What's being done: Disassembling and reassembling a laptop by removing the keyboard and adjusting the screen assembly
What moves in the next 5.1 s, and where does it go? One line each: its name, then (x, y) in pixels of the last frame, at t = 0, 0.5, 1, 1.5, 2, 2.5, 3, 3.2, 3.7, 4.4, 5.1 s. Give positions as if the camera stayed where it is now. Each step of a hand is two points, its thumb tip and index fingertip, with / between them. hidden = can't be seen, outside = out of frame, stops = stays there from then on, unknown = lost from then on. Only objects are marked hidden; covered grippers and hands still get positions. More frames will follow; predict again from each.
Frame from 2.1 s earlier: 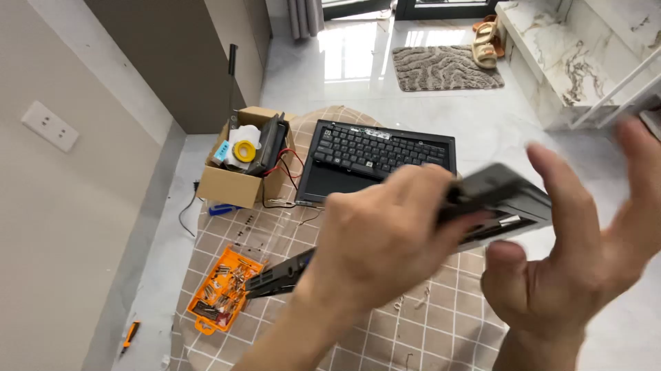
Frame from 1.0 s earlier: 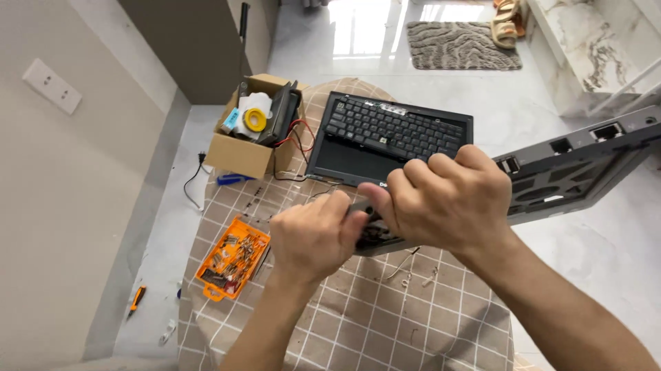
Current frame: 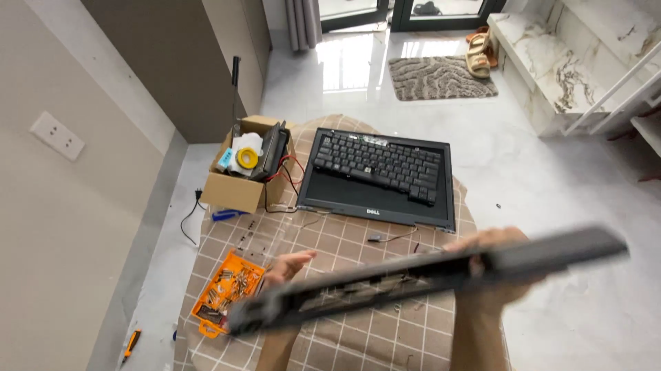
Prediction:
gray and black laptop base: (423, 280) (396, 275) (379, 260) (402, 282) (420, 277) (362, 288) (384, 293) (397, 299) (407, 276) (397, 249) (390, 250)
left hand: (269, 273)/(306, 261) (272, 335)/(290, 255) (239, 281)/(255, 258) (220, 273)/(244, 280) (320, 362)/(339, 263) (309, 356)/(346, 289) (303, 347)/(330, 296) (316, 352)/(316, 310) (285, 308)/(282, 287) (337, 281)/(299, 252) (301, 267)/(285, 250)
right hand: (515, 259)/(482, 252) (384, 301)/(432, 281) (563, 270)/(543, 227) (609, 292)/(505, 263) (420, 275)/(416, 265) (402, 265)/(387, 279) (337, 320)/(342, 275) (330, 322)/(334, 283) (507, 288)/(508, 236) (332, 263)/(343, 240) (325, 252)/(341, 228)

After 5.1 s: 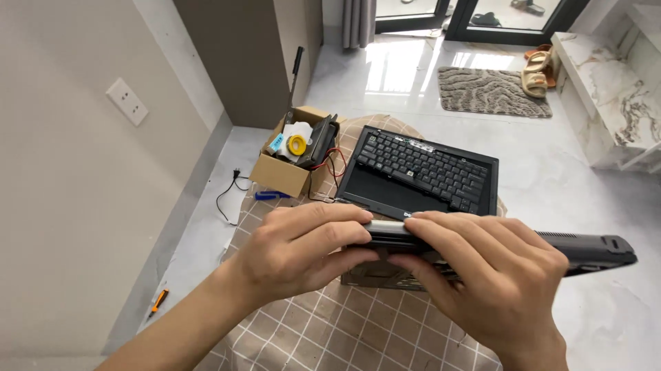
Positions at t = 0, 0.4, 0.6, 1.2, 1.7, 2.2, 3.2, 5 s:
gray and black laptop base: (465, 253) (476, 274) (463, 263) (459, 258) (498, 253) (450, 249) (440, 245) hidden
left hand: (375, 254)/(363, 237) (402, 244)/(386, 223) (399, 247)/(389, 233) (406, 234)/(409, 208) (449, 260)/(475, 231) (391, 231)/(383, 218) (377, 207)/(372, 218) (354, 262)/(355, 212)
right hand: (394, 245)/(414, 225) (393, 270)/(436, 208) (392, 265)/(467, 247) (385, 259)/(469, 255) (424, 236)/(482, 266) (390, 244)/(437, 217) (389, 224)/(404, 219) unknown

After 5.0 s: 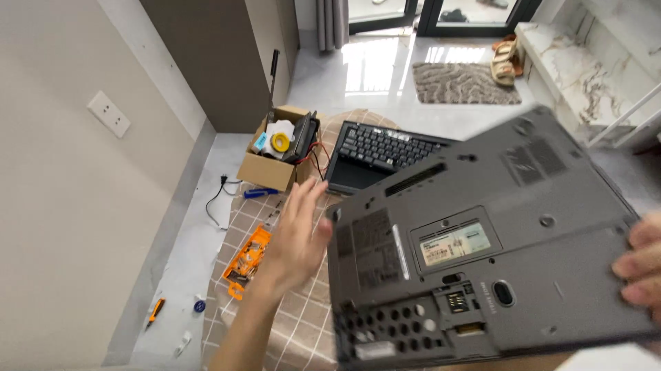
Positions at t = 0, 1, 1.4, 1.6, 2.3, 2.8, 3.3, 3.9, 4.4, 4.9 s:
gray and black laptop base: hidden (440, 222) (445, 216) (412, 238) (413, 242) (400, 246) (427, 261) (525, 275) (524, 280) (486, 307)
left hand: (335, 228)/(335, 190) (366, 224)/(365, 226) (448, 221)/(384, 203) (527, 272)/(434, 232) (411, 229)/(372, 232) (338, 224)/(314, 234) (282, 267)/(322, 235) (360, 276)/(371, 268) (371, 276)/(375, 284) (374, 289)/(383, 285)

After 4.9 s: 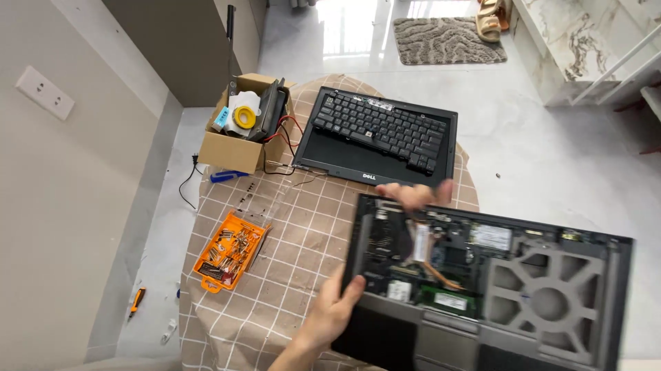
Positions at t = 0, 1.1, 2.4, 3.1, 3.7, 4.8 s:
gray and black laptop base: (480, 294) (371, 278) (330, 277) stops
black laptop keyboard: (379, 129) (379, 129) (391, 138) (415, 214) (400, 251) (364, 210)
left hand: (358, 278)/(368, 270) (298, 277)/(277, 256) (296, 251)/(273, 212) outside outside (337, 216)/(333, 215)
right hand: (512, 223)/(462, 240) (443, 163)/(462, 161) (411, 189)/(421, 96) (428, 264)/(445, 176) (440, 310)/(439, 200) (378, 262)/(425, 201)

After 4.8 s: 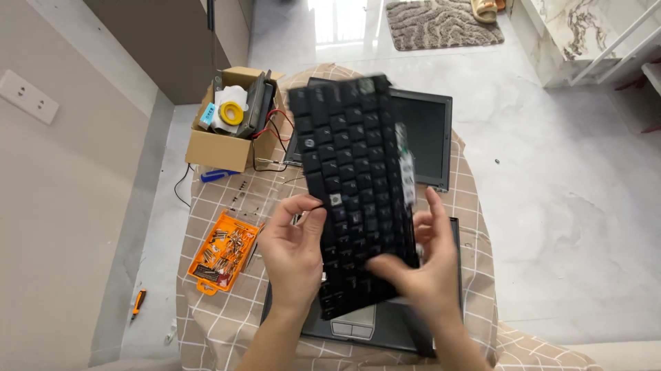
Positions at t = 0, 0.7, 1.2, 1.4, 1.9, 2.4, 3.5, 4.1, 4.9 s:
black laptop keyboard: (353, 201) (394, 223) (394, 226) (391, 228) (374, 238) (366, 232) (367, 241) (374, 250) (374, 245)
small black keycap: hidden (339, 230) (355, 229) (357, 226) (345, 244) hidden hidden hidden hidden
left hand: (325, 209)/(321, 208) (333, 236)/(336, 223) (353, 237)/(356, 229) (352, 231)/(355, 224) (342, 248)/(347, 213) (343, 230)/(332, 185) (307, 233)/(283, 189) (312, 243)/(304, 202) (383, 266)/(396, 207)
right hand: (370, 255)/(418, 188) (422, 264)/(418, 228) (417, 271)/(413, 227) (411, 271)/(412, 222) (402, 275)/(393, 246) (398, 269)/(388, 243) (367, 220)/(360, 189) (433, 262)/(450, 233) (430, 275)/(476, 243)

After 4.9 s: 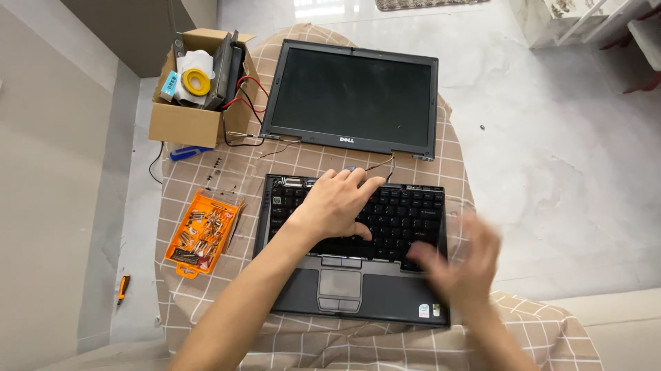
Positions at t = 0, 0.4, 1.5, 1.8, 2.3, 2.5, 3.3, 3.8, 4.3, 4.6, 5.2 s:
left hand: (367, 242)/(379, 180) (366, 241)/(377, 195) (387, 233)/(383, 184) (377, 223)/(377, 184) (349, 238)/(347, 182) (350, 239)/(347, 183) (377, 254)/(373, 191) (380, 257)/(381, 195) (396, 226)/(389, 190) (375, 230)/(352, 182) (369, 229)/(347, 177)
right hand: (414, 249)/(461, 215) (377, 325)/(375, 271) (361, 325)/(381, 256) (367, 252)/(379, 208) (378, 238)/(404, 198) (405, 224)/(426, 193) (359, 327)/(375, 285) (359, 322)/(393, 308) (360, 324)/(390, 305) (343, 326)/(362, 299) (336, 323)/(351, 297)

